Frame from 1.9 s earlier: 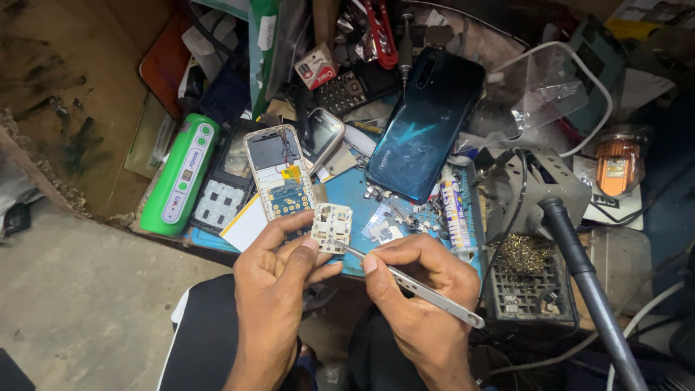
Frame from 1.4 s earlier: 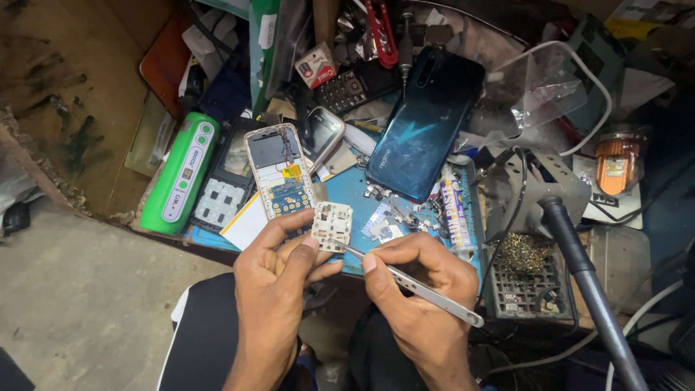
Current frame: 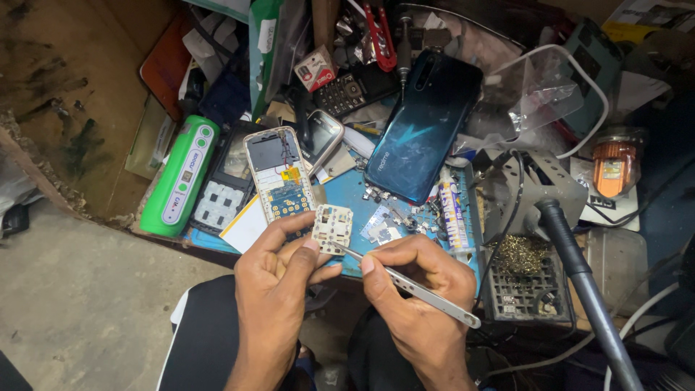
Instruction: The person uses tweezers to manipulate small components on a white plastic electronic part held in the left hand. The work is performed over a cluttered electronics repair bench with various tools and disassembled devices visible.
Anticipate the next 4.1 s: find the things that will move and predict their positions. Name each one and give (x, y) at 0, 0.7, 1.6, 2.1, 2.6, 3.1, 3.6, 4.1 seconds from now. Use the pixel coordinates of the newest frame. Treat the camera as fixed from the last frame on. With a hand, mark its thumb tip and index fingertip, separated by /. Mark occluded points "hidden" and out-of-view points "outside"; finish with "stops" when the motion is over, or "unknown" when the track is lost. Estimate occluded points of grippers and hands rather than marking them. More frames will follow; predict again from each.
white plastic keypad part: (332, 229) (333, 230) (333, 229) (333, 229) (331, 230) (327, 230) (310, 229) (313, 230)
metal tweezers: (406, 283) (407, 284) (408, 287) (407, 287) (423, 284) (443, 282) (417, 283) (398, 259)
left hand: (313, 240)/(316, 217) (312, 241)/(317, 217) (314, 241)/(317, 216) (313, 241)/(316, 216) (311, 243)/(316, 216) (303, 241)/(310, 217) (290, 241)/(294, 216) (290, 239)/(294, 216)
right hand: (366, 262)/(374, 261) (367, 262)/(375, 263) (366, 264)/(374, 265) (366, 264)/(374, 265) (385, 256)/(393, 258) (408, 251)/(415, 241) (380, 254)/(388, 250) (369, 235)/(382, 232)

